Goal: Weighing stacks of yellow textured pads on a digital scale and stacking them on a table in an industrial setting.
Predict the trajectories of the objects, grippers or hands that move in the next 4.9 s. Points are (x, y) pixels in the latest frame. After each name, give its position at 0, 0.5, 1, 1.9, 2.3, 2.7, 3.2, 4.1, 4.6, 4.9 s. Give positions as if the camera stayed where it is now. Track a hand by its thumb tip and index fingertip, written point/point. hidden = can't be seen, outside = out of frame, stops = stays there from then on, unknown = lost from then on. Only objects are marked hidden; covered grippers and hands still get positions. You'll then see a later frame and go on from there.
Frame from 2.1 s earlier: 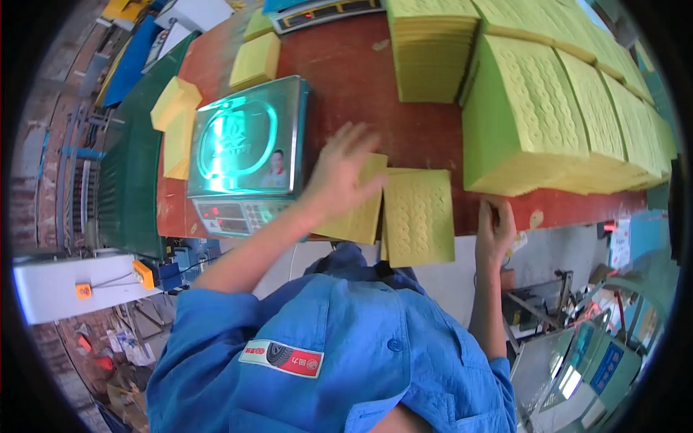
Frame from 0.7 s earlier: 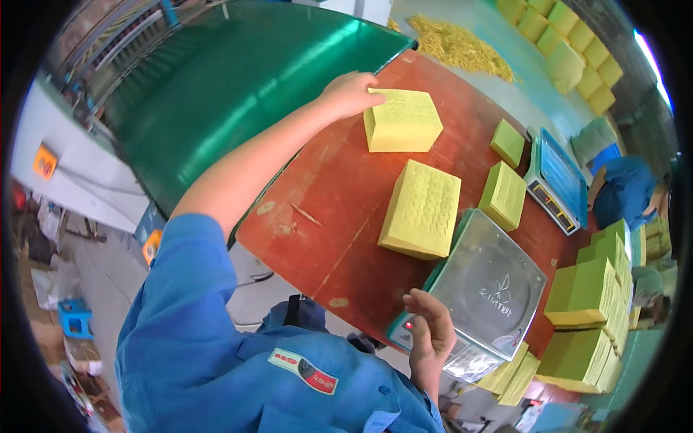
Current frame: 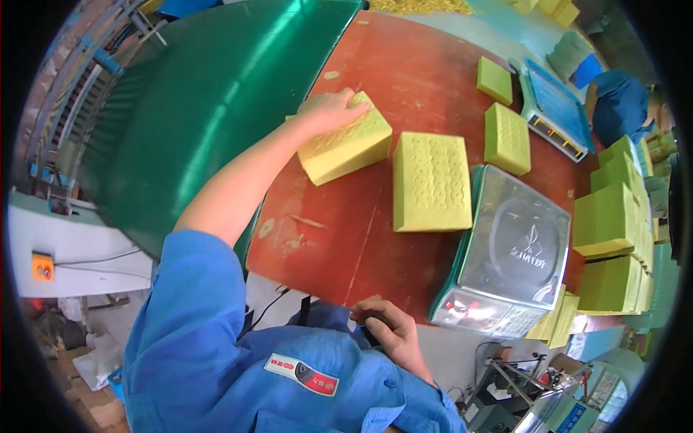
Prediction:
tall stack of yellow embossed paper: (342, 139) (299, 301) (530, 272) (547, 231) (546, 230) (552, 238) stops
thick stack of yellow embossed paper: (431, 182) (431, 182) (431, 182) (434, 195) (428, 190) (360, 201) (341, 157) stops
medium stack of yellow embossed paper: (507, 139) (507, 139) (507, 139) (507, 139) (507, 139) (507, 139) (507, 139) (396, 134) (381, 230) (341, 269)
left hand: (366, 109)/(347, 104) (287, 270)/(271, 247) (528, 275)/(542, 253) (483, 158)/(465, 128) (465, 188)/(456, 138) (377, 214)/(411, 175) (463, 129)/(471, 108) (426, 151)/(421, 144) (396, 259)/(423, 232) (312, 306)/(347, 291)
right hand: (371, 320)/(362, 305) (318, 338)/(303, 318) (541, 360)/(560, 322) (559, 270)/(568, 248) (555, 270)/(565, 246) (565, 299)/(582, 275) (499, 350)/(500, 341) (547, 343)/(534, 337) (449, 376)/(443, 367) (390, 307)/(415, 285)

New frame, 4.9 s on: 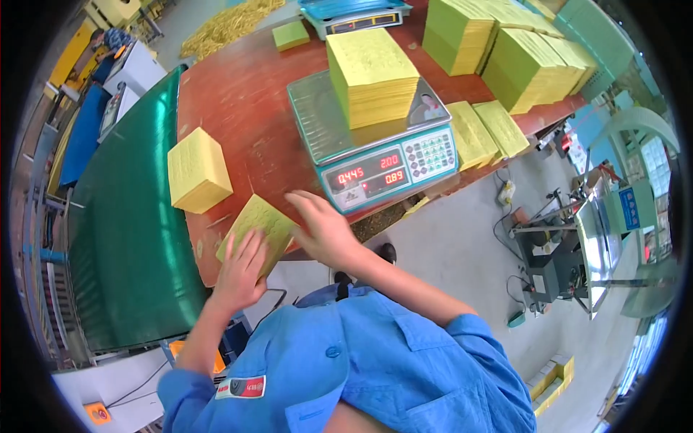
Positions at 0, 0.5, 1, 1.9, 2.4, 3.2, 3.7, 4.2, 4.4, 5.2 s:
medium stack of yellow embossed paper: (257, 235) (259, 251) (314, 252) (369, 40) (369, 44) (358, 51) (361, 44) stops
left hand: (260, 278)/(266, 244) (255, 278)/(271, 265) (287, 273)/(275, 246) (335, 23)/(337, 36) (336, 29)/(337, 42) (303, 39)/(340, 32) (226, 125)/(239, 119) (463, 180)/(461, 161) (465, 170)/(471, 143) (467, 161)/(476, 135)
right hand: (294, 227)/(292, 195) (278, 241)/(279, 200) (376, 223)/(365, 177) (397, 25)/(390, 43) (395, 32)/(388, 48) (392, 24)/(365, 36) (489, 88)/(472, 82) (486, 153)/(476, 159) (480, 151)/(472, 159) (520, 143)/(517, 144)

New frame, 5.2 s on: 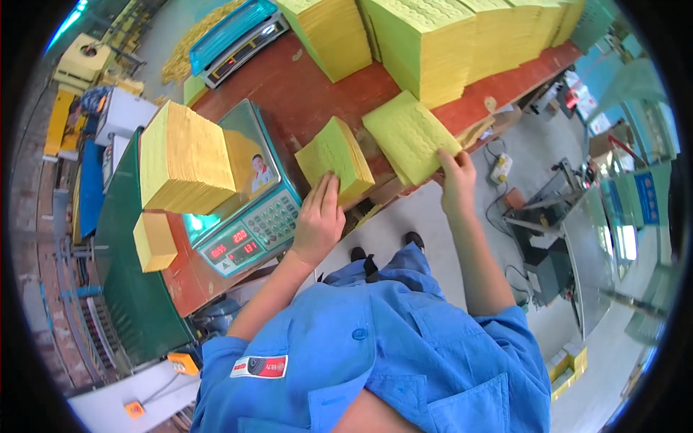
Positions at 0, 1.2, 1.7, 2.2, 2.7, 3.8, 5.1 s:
short stack of yellow embossed paper: (335, 161) (359, 188) (350, 188) (345, 177) stops
short stack of yellow embossed paper: (412, 137) (409, 141) (409, 141) (415, 142) (443, 171) (417, 122) (174, 124)
left hand: (338, 207)/(336, 177) (352, 220)/(345, 210) (338, 211)/(339, 207) (400, 230)/(384, 208) (440, 193)/(427, 170) (406, 142)/(388, 115) (131, 179)/(146, 173)
right hand: (441, 151)/(443, 148) (394, 212)/(377, 207) (419, 203)/(412, 202) (444, 153)/(445, 147) (479, 190)/(465, 168) (443, 142)/(433, 111) (160, 107)/(172, 108)

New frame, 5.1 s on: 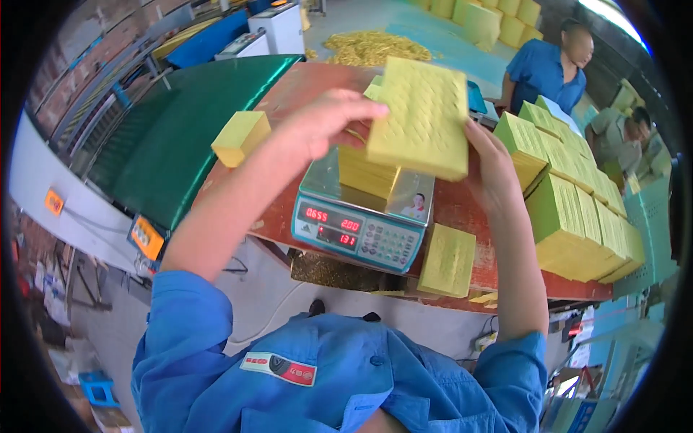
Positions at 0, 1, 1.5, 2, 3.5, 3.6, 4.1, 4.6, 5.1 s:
short stack of yellow embossed paper: (420, 118) (399, 107) (428, 93) (520, 239) (507, 274) (506, 275) (522, 267) (418, 189) (432, 214)
left hand: (384, 109)/(385, 119) (369, 91)/(369, 101) (388, 73)/(395, 81) (504, 238)/(512, 223) (488, 271)/(494, 257) (486, 270)/(493, 257) (497, 264)/(498, 250) (387, 196)/(397, 177) (398, 215)/(407, 200)
right hand: (470, 122)/(451, 119) (426, 104)/(420, 114) (465, 98)/(460, 96) (532, 268)/(537, 255) (502, 293)/(512, 285) (502, 293)/(513, 284) (512, 291)/(523, 279) (453, 227)/(447, 208) (448, 250)/(448, 235)

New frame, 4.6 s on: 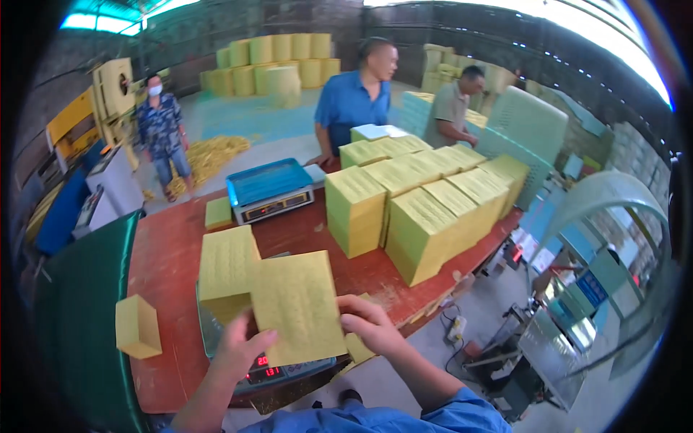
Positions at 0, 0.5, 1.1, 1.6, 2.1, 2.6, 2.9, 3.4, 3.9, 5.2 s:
short stack of yellow embossed paper: (298, 309) (324, 317) (264, 243) (220, 258) (220, 261) (226, 261) stops
left hand: (278, 332)/(276, 308) (297, 338)/(296, 319) (239, 256)/(247, 256) (201, 252)/(210, 260) (205, 252)/(213, 259) (200, 248)/(211, 253) (195, 244)/(225, 241) (195, 248)/(227, 240) (181, 255)/(215, 245) (194, 376)/(185, 363)
right hand: (345, 318)/(331, 304) (355, 333)/(348, 320) (320, 242)/(311, 237) (259, 240)/(261, 248) (262, 239)/(267, 249) (268, 239)/(271, 250) (277, 251)/(272, 239) (278, 250)/(271, 233) (309, 263)/(311, 244) (414, 297)/(410, 292)

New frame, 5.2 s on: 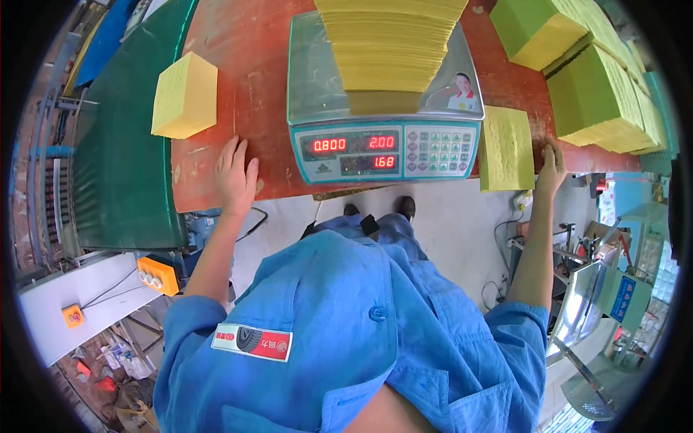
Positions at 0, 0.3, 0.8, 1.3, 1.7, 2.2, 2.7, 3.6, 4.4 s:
thick stack of yellow embossed paper: (184, 95) (184, 95) (184, 95) (184, 95) (184, 95) (196, 95) (224, 109) (217, 110) (215, 106)
left hand: (251, 161)/(242, 143) (253, 162)/(243, 143) (253, 161)/(244, 143) (262, 158)/(252, 142) (238, 152)/(226, 136) (175, 85)/(183, 87) (195, 104)/(205, 99) (219, 137)/(208, 115) (210, 123)/(204, 119)
right hand: (549, 147)/(546, 137) (553, 148)/(550, 140) (554, 150)/(551, 143) (550, 151)/(546, 142) (554, 150)/(550, 141) (465, 213)/(453, 207) (325, 215)/(315, 210) (329, 221)/(319, 217) (313, 212)/(303, 210)

